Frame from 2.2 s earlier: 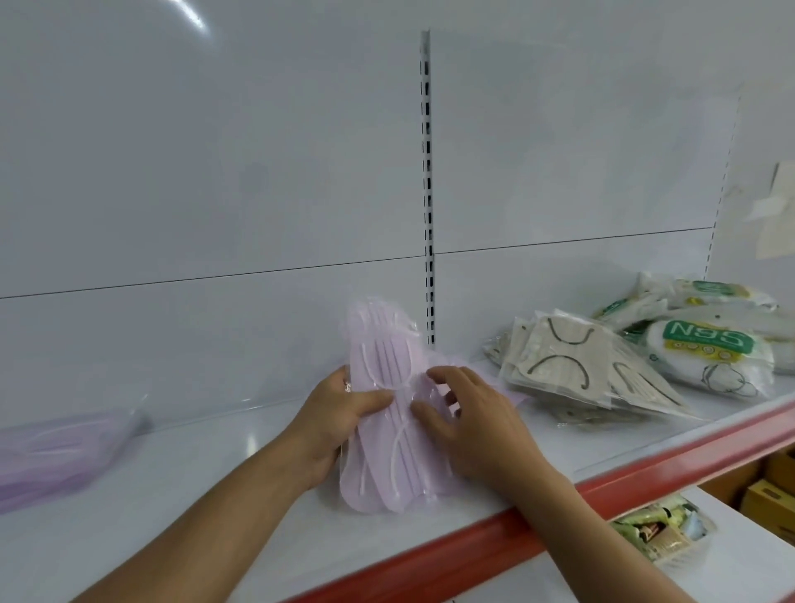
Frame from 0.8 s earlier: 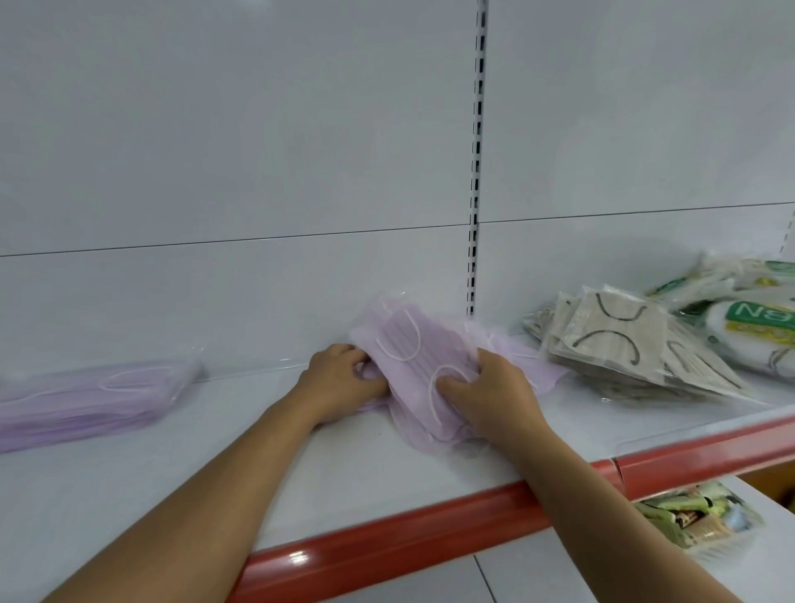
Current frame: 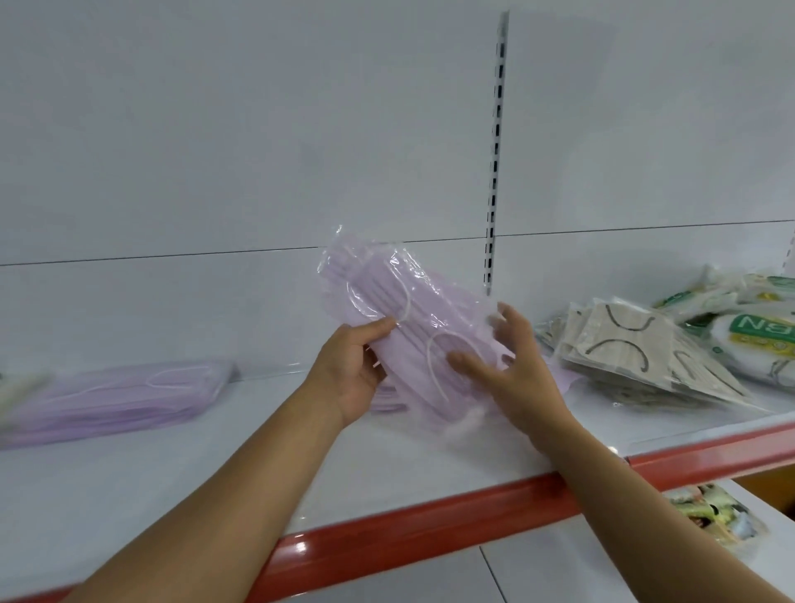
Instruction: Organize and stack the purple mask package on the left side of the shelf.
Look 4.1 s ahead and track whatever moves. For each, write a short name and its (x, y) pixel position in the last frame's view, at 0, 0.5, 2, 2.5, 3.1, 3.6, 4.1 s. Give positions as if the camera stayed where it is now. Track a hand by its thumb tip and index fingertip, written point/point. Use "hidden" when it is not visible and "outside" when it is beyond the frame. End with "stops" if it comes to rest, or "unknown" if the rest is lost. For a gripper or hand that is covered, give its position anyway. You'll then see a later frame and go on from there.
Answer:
bunch of purple mask packs: (412, 333) (243, 337) (102, 449) (144, 355) (179, 382) (179, 380) (131, 378)
left hand: (399, 324)/(403, 318) (185, 337)/(205, 321) outside outside (108, 415)/(126, 356) (97, 390)/(120, 362) (209, 400)/(214, 395)
right hand: (441, 358)/(489, 304) (249, 360)/(283, 322) (86, 474)/(90, 414) (159, 348)/(162, 343) (180, 361)/(208, 361) (205, 336)/(236, 347) (336, 332)/(334, 320)

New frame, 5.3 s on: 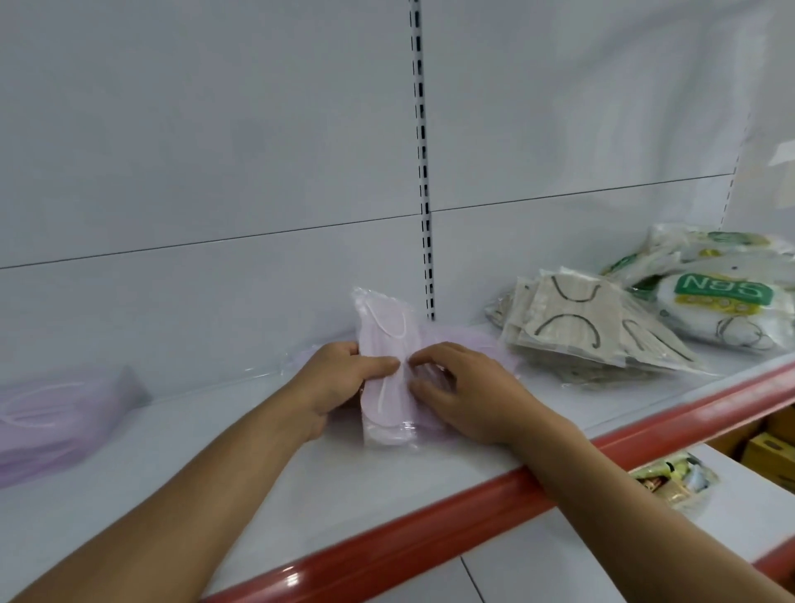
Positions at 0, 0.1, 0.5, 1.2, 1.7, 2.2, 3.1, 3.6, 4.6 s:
bunch of purple mask packs: (390, 367) (386, 358) (284, 328) (247, 337) (274, 326) (287, 346) (241, 333) (250, 338) (77, 340)
left hand: (397, 368)/(395, 364) (385, 359)/(385, 355) (274, 330)/(284, 320) (224, 341)/(225, 334) (247, 326)/(252, 307) (253, 343)/(249, 319) (206, 346)/(193, 327) (208, 338)/(202, 316) outside
right hand: (410, 375)/(406, 357) (420, 361)/(410, 347) (424, 370)/(417, 339) (361, 350)/(347, 347) (320, 290)/(312, 288) (313, 344)/(312, 300) (414, 365)/(396, 352) (287, 351)/(287, 306) (183, 392)/(237, 325)

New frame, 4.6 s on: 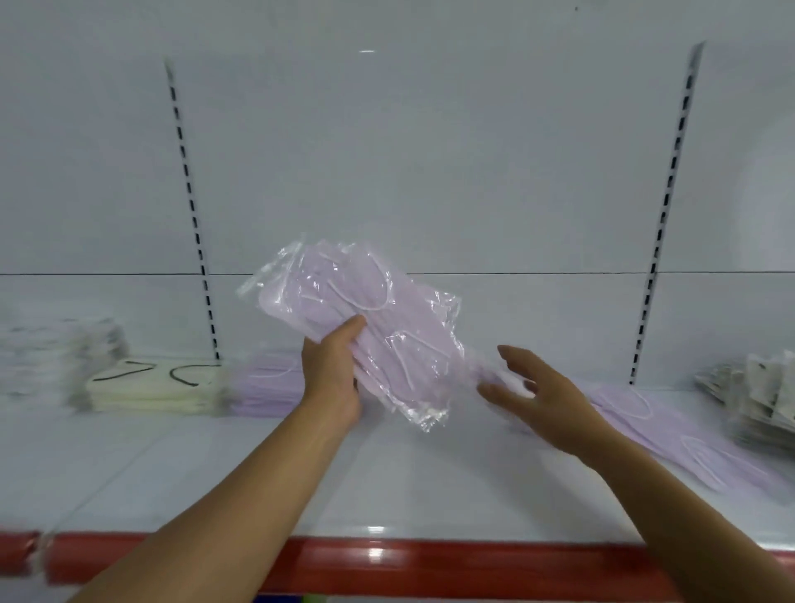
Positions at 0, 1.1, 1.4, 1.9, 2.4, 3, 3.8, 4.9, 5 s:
bunch of purple mask packs: (366, 329) (296, 364) (310, 397) (299, 401) (304, 410) (294, 422) (303, 366) (322, 374) (322, 371)
left hand: (366, 319)/(352, 312) (257, 381)/(276, 371) (162, 403)/(201, 357) (216, 422)/(208, 367) (222, 431)/(205, 360) (214, 427)/(215, 375) (219, 352)/(202, 315) (285, 400)/(298, 344) (286, 401)/(297, 342)
right hand: (475, 387)/(494, 345) (318, 398)/(329, 363) (321, 414)/(365, 344) (325, 419)/(344, 367) (330, 432)/(334, 394) (313, 437)/(325, 395) (335, 368)/(338, 359) (349, 350)/(357, 368) (351, 345)/(357, 365)

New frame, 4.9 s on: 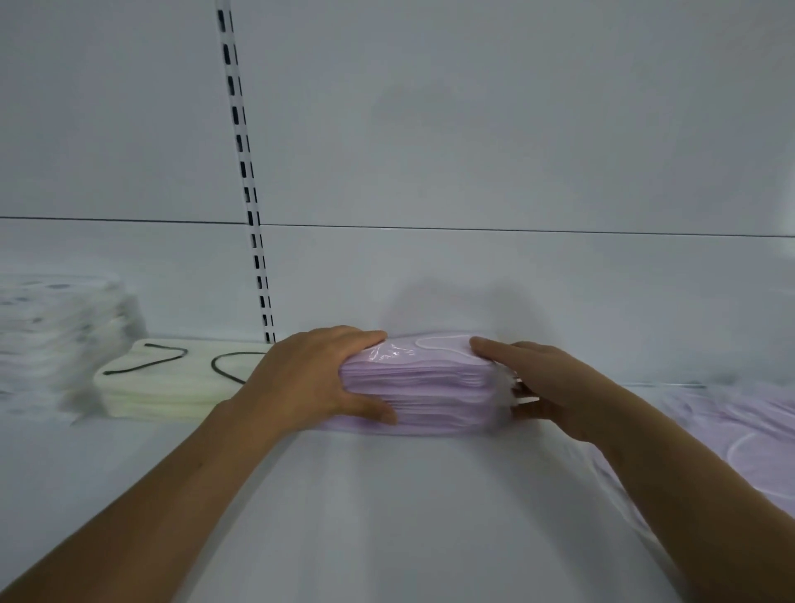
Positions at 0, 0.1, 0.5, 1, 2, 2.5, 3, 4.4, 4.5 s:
bunch of purple mask packs: (416, 367) (416, 362) (421, 360) (432, 353) (415, 358) stops
bunch of purple mask packs: (739, 435) (739, 435) (739, 435) (739, 435) outside outside (760, 374) outside outside
left hand: (404, 417)/(391, 328) (402, 418)/(390, 325) (410, 422)/(391, 332) (468, 406)/(435, 350) (730, 482)/(675, 420) (720, 457)/(726, 443) (705, 346)/(684, 337) (779, 398)/(706, 360) (725, 418)/(614, 348)
right hand: (472, 340)/(474, 363) (477, 333)/(475, 359) (495, 322)/(498, 346) (558, 346)/(566, 356) outside outside outside outside/(772, 377) outside/(776, 388)

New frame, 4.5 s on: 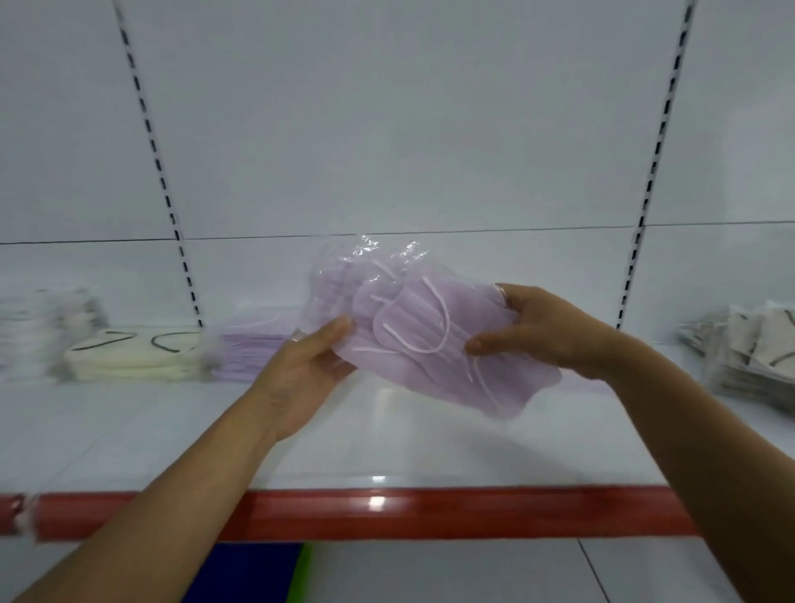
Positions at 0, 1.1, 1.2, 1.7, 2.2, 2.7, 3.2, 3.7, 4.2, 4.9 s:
bunch of purple mask packs: (422, 333) (385, 373) (385, 372) (380, 374) (386, 378) (326, 285) (330, 320) (331, 321) (322, 321) (321, 319)
left hand: (358, 323)/(369, 303) (340, 388)/(339, 353) (343, 388)/(337, 349) (329, 393)/(321, 334) (328, 390)/(324, 347) (256, 302)/(235, 248) (264, 336)/(274, 306) (274, 336)/(272, 308) (283, 335)/(272, 308) (273, 315)/(265, 300)
right hand: (466, 352)/(464, 321) (435, 383)/(446, 327) (435, 379)/(445, 343) (440, 382)/(447, 345) (446, 376)/(450, 373) (354, 288)/(353, 281) (347, 304)/(359, 312) (352, 304)/(361, 316) (321, 325)/(333, 311) (343, 302)/(350, 294)

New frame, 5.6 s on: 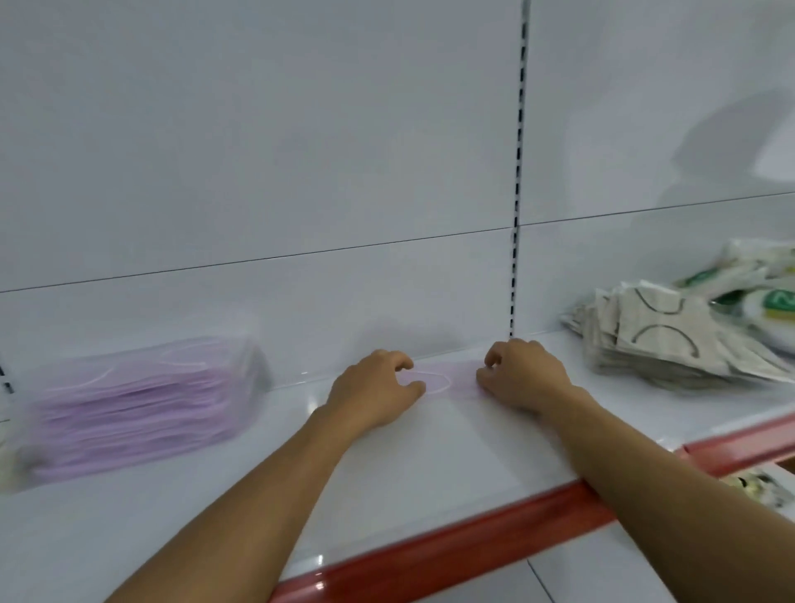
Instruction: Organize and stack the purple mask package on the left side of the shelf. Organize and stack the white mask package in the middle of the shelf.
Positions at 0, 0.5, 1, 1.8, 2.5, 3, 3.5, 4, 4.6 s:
single purple mask pack: (447, 380) (438, 369) (301, 309) (240, 355) (194, 353) (194, 353) hidden hidden hidden
bunch of white mask packs: (665, 323) (665, 323) (665, 323) (665, 323) (665, 323) (665, 323) (671, 331) (668, 333) (658, 341)
left hand: (422, 379)/(415, 361) (409, 367)/(407, 363) (197, 308)/(164, 268) (82, 360)/(102, 363) (275, 341)/(275, 349) (627, 360)/(617, 363) (670, 327)/(618, 324) (692, 332)/(622, 294) (679, 349)/(615, 327)
right hand: (484, 369)/(487, 363) (480, 348)/(489, 326) (344, 304)/(360, 284) (206, 355)/(210, 354) (360, 323)/(360, 312) (649, 309)/(642, 294) (698, 335)/(694, 326) (694, 339)/(681, 323) (708, 338)/(702, 311)

